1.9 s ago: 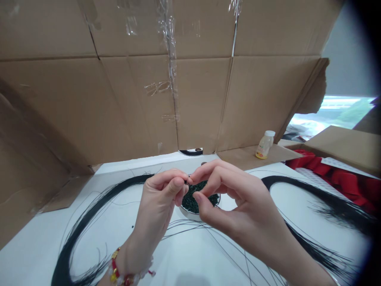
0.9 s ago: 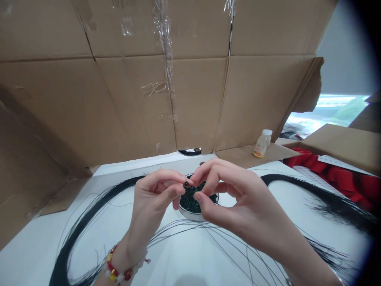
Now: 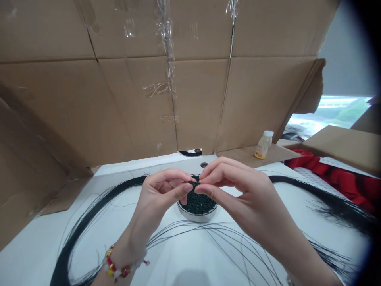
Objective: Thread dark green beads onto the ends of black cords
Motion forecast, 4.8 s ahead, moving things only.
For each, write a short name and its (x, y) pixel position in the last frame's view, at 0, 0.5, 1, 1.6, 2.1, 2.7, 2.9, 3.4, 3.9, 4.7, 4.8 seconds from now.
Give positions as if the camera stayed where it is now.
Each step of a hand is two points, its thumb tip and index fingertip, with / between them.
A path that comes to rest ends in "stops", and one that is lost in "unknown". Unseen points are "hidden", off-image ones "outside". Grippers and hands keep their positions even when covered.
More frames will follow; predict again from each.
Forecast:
single black cord: (242, 243) (248, 245) (248, 244) (235, 219) (232, 222) (234, 218) (234, 219) (236, 223) (233, 231) stops
dark green bead: (195, 184) (195, 181) (197, 183) (205, 161) (214, 162) hidden hidden hidden hidden hidden hidden
left hand: (192, 184)/(190, 182) (194, 182)/(196, 180) (195, 183)/(196, 185) (199, 187)/(200, 186) (191, 195)/(192, 198) (191, 196)/(189, 196) (192, 195)/(189, 195) (191, 175)/(192, 178) (191, 174)/(193, 177) (189, 182)/(195, 185) (189, 182)/(196, 185)
right hand: (198, 183)/(208, 197) (197, 185)/(200, 191) (195, 186)/(198, 190) (203, 159)/(208, 163) (205, 154)/(210, 159) (207, 160)/(217, 167) (207, 163)/(215, 169) (198, 170)/(206, 174) (192, 178)/(201, 184) (196, 187)/(206, 192) (196, 187)/(206, 192)

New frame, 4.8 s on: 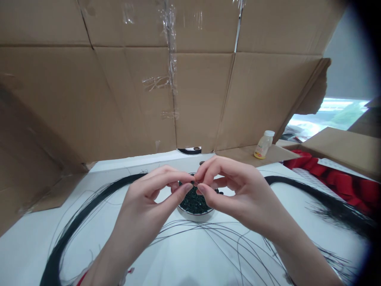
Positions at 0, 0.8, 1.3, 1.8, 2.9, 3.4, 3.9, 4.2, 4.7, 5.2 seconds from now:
single black cord: (240, 239) (243, 241) (242, 241) (227, 239) (233, 240) (236, 240) (238, 241) (238, 242) (235, 243) (234, 240)
dark green bead: (193, 182) (197, 187) (198, 190) (198, 189) (195, 189) (196, 191) stops
left hand: (191, 183)/(198, 186) (189, 190)/(200, 191) (191, 190)/(202, 193) (198, 189)/(203, 186) (198, 184)/(195, 181) (197, 185)/(195, 181) (197, 184)/(196, 182) (197, 184)/(194, 181) (194, 185)/(193, 176) (195, 189)/(199, 181)
right hand: (198, 188)/(210, 194) (205, 196)/(211, 200) (208, 199)/(211, 201) (199, 199)/(208, 198) (193, 198)/(211, 202) (196, 198)/(213, 203) (196, 198)/(211, 201) (194, 201)/(211, 201) (198, 198)/(215, 200) (200, 193)/(209, 199)

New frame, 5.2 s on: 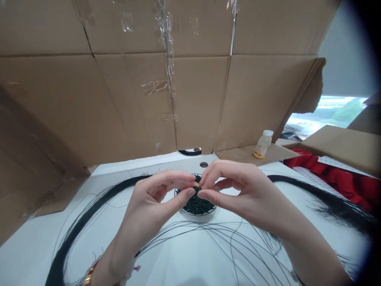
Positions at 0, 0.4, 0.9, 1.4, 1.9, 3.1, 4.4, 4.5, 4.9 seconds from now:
single black cord: (231, 237) (247, 242) (236, 239) (226, 233) (235, 224) (234, 225) (237, 224) (238, 223) (232, 224)
left hand: (194, 189)/(198, 181) (192, 184)/(193, 183) (189, 184)/(191, 192) (183, 177)/(181, 186) (178, 176)/(176, 185) (178, 183)/(177, 193) (190, 198)/(195, 204) (190, 197)/(193, 203) (187, 188)/(187, 192)
right hand: (199, 193)/(207, 198) (196, 188)/(206, 196) (194, 184)/(194, 187) (201, 169)/(191, 176) (199, 174)/(208, 183) (195, 181)/(204, 187) (196, 188)/(208, 187) (196, 187)/(206, 187) (192, 184)/(201, 186)

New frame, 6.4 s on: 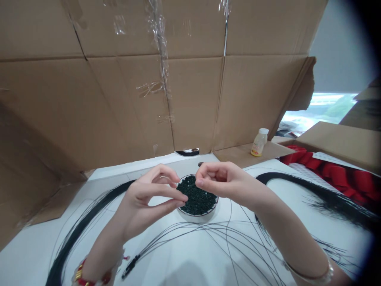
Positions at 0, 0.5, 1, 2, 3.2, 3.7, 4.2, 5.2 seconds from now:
single black cord: (227, 227) (229, 228) (228, 228) (238, 259) (256, 258) hidden hidden hidden
bunch of beaded black cords: (200, 226) (200, 226) (200, 226) (200, 226) (205, 222) (206, 220) (205, 221) (190, 234)
left hand: (181, 200)/(189, 203) (186, 203)/(187, 199) (185, 204)/(188, 203) (176, 214)/(185, 216) (127, 262)/(131, 267) (139, 259)/(140, 250) (140, 267)/(141, 269) (135, 274)/(134, 259)
right hand: (190, 189)/(201, 191) (188, 200)/(199, 198) (189, 199)/(201, 198) (188, 217)/(195, 225) (273, 253)/(271, 269) (292, 284)/(277, 247) (238, 256)/(236, 240) (177, 263)/(177, 251)

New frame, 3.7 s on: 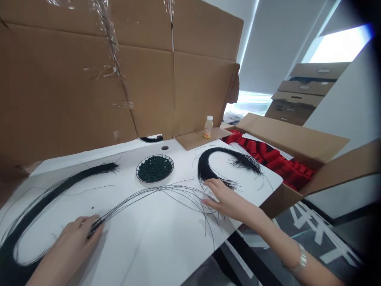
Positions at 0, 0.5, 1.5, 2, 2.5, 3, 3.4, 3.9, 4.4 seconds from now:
bunch of beaded black cords: (164, 188) (164, 189) (151, 200) (152, 204) (159, 201) (162, 199) (164, 200) (148, 200) (168, 158)
left hand: (102, 223)/(103, 220) (102, 225)/(104, 229) (98, 232)/(97, 224) (89, 238)/(88, 233) (98, 235)/(95, 231) (103, 231)/(102, 227) (99, 225)/(100, 222) (141, 192)/(147, 196) (141, 231)/(136, 254)
right hand: (203, 200)/(201, 186) (182, 200)/(182, 192) (136, 214)/(136, 209) (115, 217)/(115, 210) (114, 220)/(113, 213) (110, 227)/(109, 219) (103, 232)/(102, 225) (104, 126)/(103, 131) (183, 78)/(181, 82)

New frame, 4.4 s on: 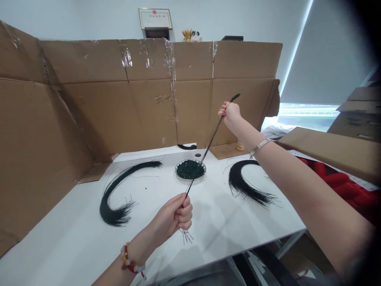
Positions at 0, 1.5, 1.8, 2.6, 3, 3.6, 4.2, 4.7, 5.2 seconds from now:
bunch of beaded black cords: (204, 157) (198, 193) (199, 193) (199, 191) (203, 194) (204, 195) (204, 198) (206, 199) (206, 202)
left hand: (188, 192)/(183, 207) (166, 197)/(169, 191) (161, 195)/(160, 190) (163, 200)/(162, 190) (157, 214)/(155, 193) (155, 223)/(153, 194) (148, 213)/(150, 195) (138, 203)/(150, 195) (136, 200)/(149, 199)
right hand: (221, 96)/(219, 99) (157, 195)/(157, 189) (159, 199)/(159, 193) (201, 191)/(208, 204) (208, 194)/(218, 213) (212, 196)/(220, 214) (213, 198)/(221, 217) (216, 203)/(225, 221) (216, 205)/(225, 222)

